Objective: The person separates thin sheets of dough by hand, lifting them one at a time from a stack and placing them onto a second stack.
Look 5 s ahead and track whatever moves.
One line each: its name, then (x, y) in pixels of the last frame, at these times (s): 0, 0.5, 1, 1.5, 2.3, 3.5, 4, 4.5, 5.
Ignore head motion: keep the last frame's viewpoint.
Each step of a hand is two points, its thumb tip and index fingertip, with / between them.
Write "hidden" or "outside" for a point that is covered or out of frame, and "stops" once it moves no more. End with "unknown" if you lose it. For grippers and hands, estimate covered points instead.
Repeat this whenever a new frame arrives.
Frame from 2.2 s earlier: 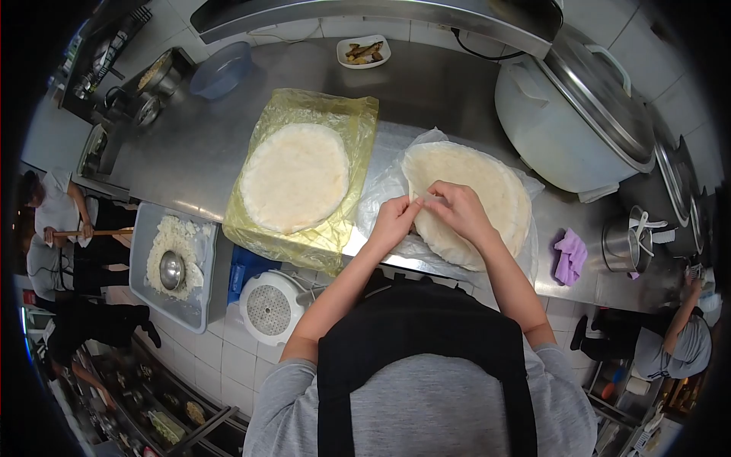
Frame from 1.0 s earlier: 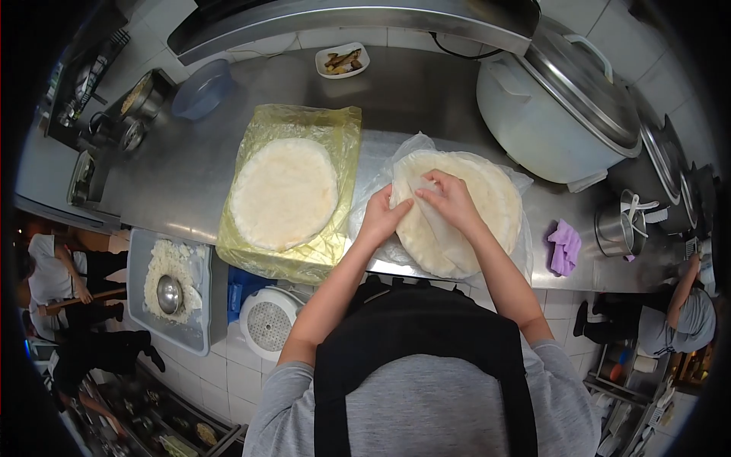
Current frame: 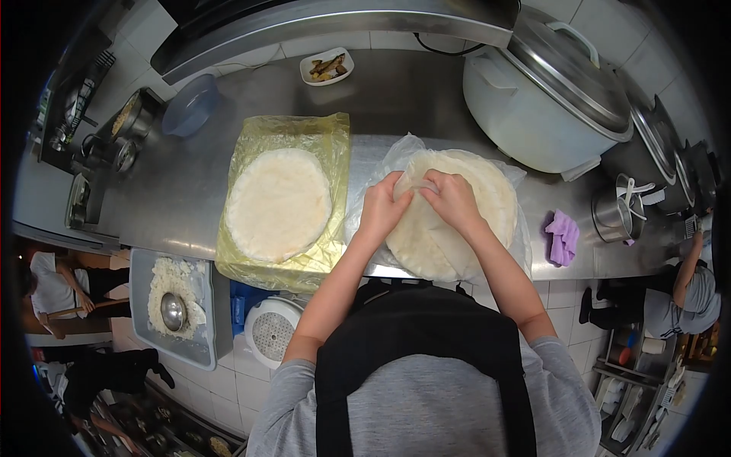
thin round dough sheet: (448, 217) (445, 217) (444, 215) (445, 213) (433, 218) (427, 224) (444, 227) (439, 221) (434, 210)
small batch of stuck-together dough sheets: (439, 217) (438, 217) (436, 216) (434, 216) (427, 222) (425, 226) (436, 229) (431, 229) (451, 216)
left hand: (411, 192)/(407, 177) (408, 184)/(404, 171) (407, 182)/(402, 175) (406, 180)/(404, 170) (393, 230)/(387, 203) (384, 247)/(376, 215) (479, 236)/(482, 213) (447, 213)/(445, 211) (446, 193)/(439, 183)
right hand: (422, 192)/(424, 180) (425, 189)/(425, 186) (424, 187)/(426, 183) (429, 186)/(436, 181) (408, 217)/(408, 214) (403, 219)/(403, 215) (514, 206)/(513, 201) (474, 208)/(488, 192) (457, 177)/(449, 170)

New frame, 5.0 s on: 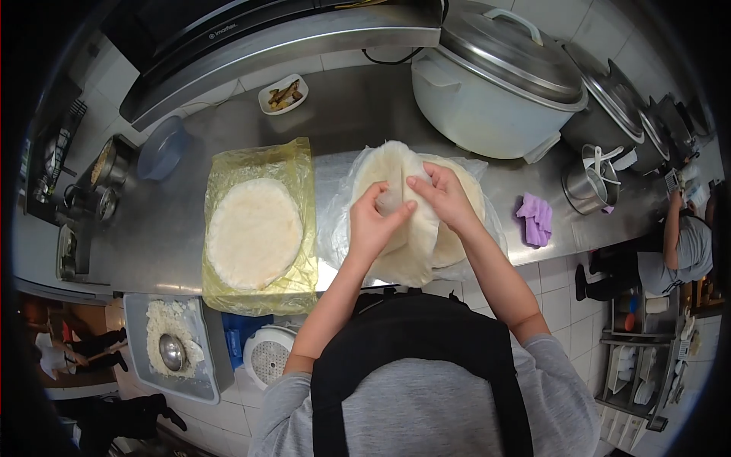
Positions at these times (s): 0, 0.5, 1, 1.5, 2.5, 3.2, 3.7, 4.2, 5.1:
thin round dough sheet: (394, 215) (401, 207) (397, 215) (388, 215) (384, 212) (356, 220) (335, 240) (219, 212) (250, 235)
small batch of stuck-together dough sheets: (411, 217) (430, 213) (422, 220) (417, 220) (418, 218) (423, 219) (416, 221) stops
left hand: (403, 196)/(396, 188) (377, 185)/(380, 193) (393, 171)/(386, 181) (359, 195)/(355, 205) (363, 186)/(358, 192) (315, 215)/(313, 223) (321, 224)/(319, 223) (167, 224)/(161, 221) (258, 285)/(254, 275)
right hand: (410, 179)/(402, 174) (463, 192)/(461, 185) (446, 177)/(448, 172) (451, 179)/(461, 186) (436, 168)/(443, 167) (452, 175)/(453, 176) (359, 207)/(346, 176) (230, 165)/(223, 165) (301, 251)/(286, 240)

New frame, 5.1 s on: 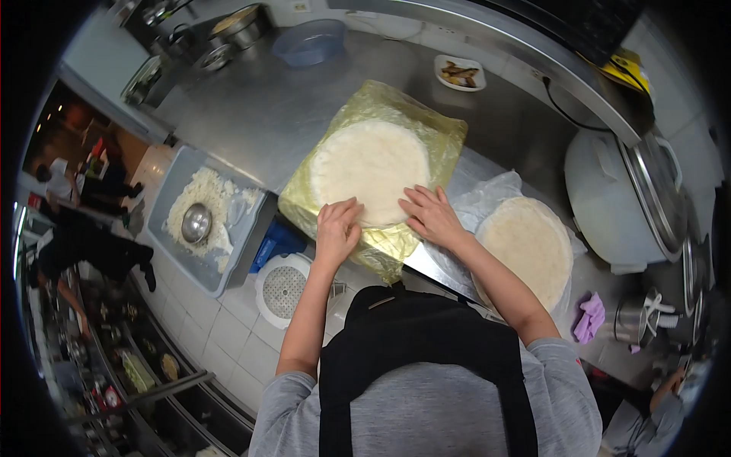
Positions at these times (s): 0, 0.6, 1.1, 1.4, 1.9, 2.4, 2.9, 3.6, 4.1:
small batch of stuck-together dough sheets: (523, 256) (525, 260) (529, 244) (526, 247) (522, 237) (519, 236) (518, 238) (509, 241) (515, 245)
thin round dough sheet: hidden (523, 260) (524, 243) (522, 247) (518, 236) (516, 233) (520, 235) (512, 237) (512, 242)
left hand: (354, 222)/(356, 211) (473, 258)/(471, 243) (492, 203)/(496, 201) (481, 261)/(484, 255) (487, 272)/(485, 236) (487, 265)/(485, 234) (483, 248)/(482, 235) (474, 244)/(477, 238) (479, 235)/(480, 229)
right hand: (413, 218)/(406, 200) (566, 249)/(574, 242) (562, 276)/(570, 268) (532, 292)/(541, 276) (497, 283)/(505, 266) (509, 266)/(511, 265) (506, 252)/(509, 249) (511, 235)/(514, 235) (496, 237)/(503, 236)

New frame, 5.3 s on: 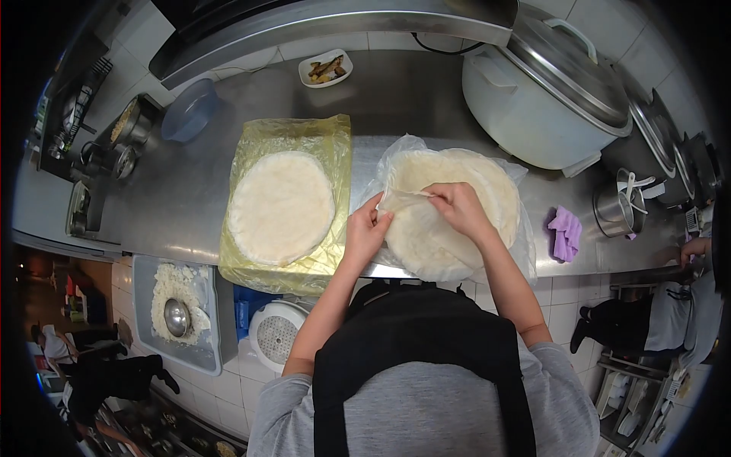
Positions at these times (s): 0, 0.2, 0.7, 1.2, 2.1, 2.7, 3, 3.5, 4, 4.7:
small batch of stuck-together dough sheets: (434, 215) (440, 216) (436, 216) (440, 222) (449, 224) stops
thin round dough sheet: (434, 213) (440, 214) (442, 210) (445, 215) (458, 224) (459, 214) (458, 220) (455, 219) (448, 214) (447, 218)
left hand: (391, 214)/(387, 198) (398, 216)/(399, 202) (395, 211)/(392, 198) (406, 204)/(410, 196) (482, 232)/(475, 226) (444, 184)/(439, 189) (467, 193)/(460, 181) (479, 205)/(467, 201) (479, 200)/(469, 195) (450, 189)/(445, 189)
right hand: (429, 202)/(424, 195) (419, 208)/(419, 199) (430, 201)/(424, 193) (446, 207)/(444, 194) (503, 243)/(498, 250) (482, 248)/(484, 236) (487, 223)/(490, 209) (485, 216)/(490, 205) (482, 208)/(485, 206) (477, 196)/(480, 190)

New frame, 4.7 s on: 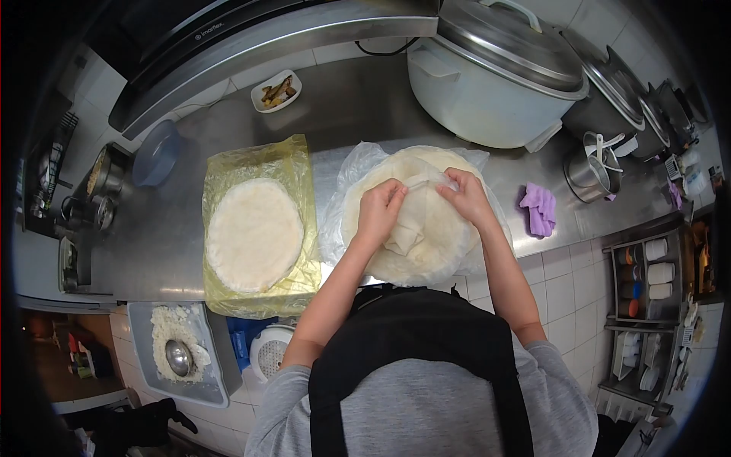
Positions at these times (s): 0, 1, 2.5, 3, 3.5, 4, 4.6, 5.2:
left hand: (408, 189)/(404, 189) (413, 192)/(416, 178) (419, 177)/(404, 173) (413, 194)/(416, 186) (420, 187)/(401, 185) (411, 192)/(403, 186) (403, 189)/(399, 189) (404, 191)/(396, 188)
right hand: (438, 190)/(440, 183) (427, 180)/(431, 175) (420, 175)/(419, 177) (435, 185)/(435, 174) (421, 187)/(417, 181) (429, 198)/(427, 193) (424, 194)/(426, 187) (422, 194)/(424, 187)

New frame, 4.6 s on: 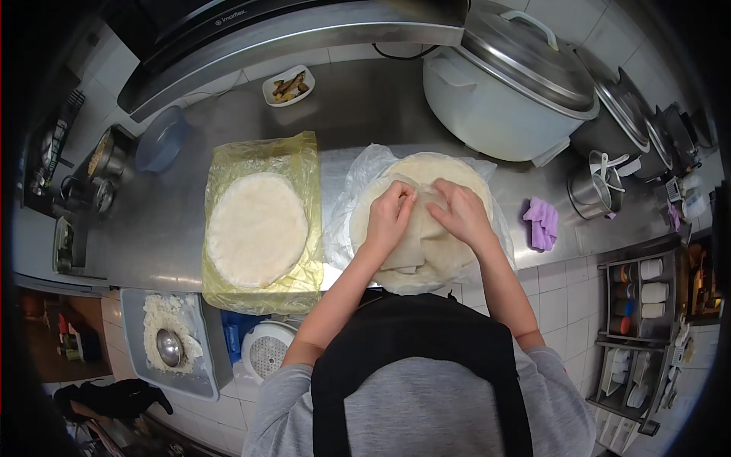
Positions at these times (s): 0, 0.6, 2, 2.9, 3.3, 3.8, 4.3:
left hand: (414, 194)/(409, 194) (413, 197)/(406, 193) (405, 190)/(406, 183) (406, 184)/(396, 179) (408, 187)/(398, 185) (402, 181)/(399, 180) (409, 187)/(400, 185)
right hand: (434, 201)/(436, 194) (432, 200)/(434, 194) (416, 186)/(420, 180) (417, 183)/(422, 183) (418, 189)/(417, 185) (418, 191)/(423, 192) (418, 191)/(422, 190)

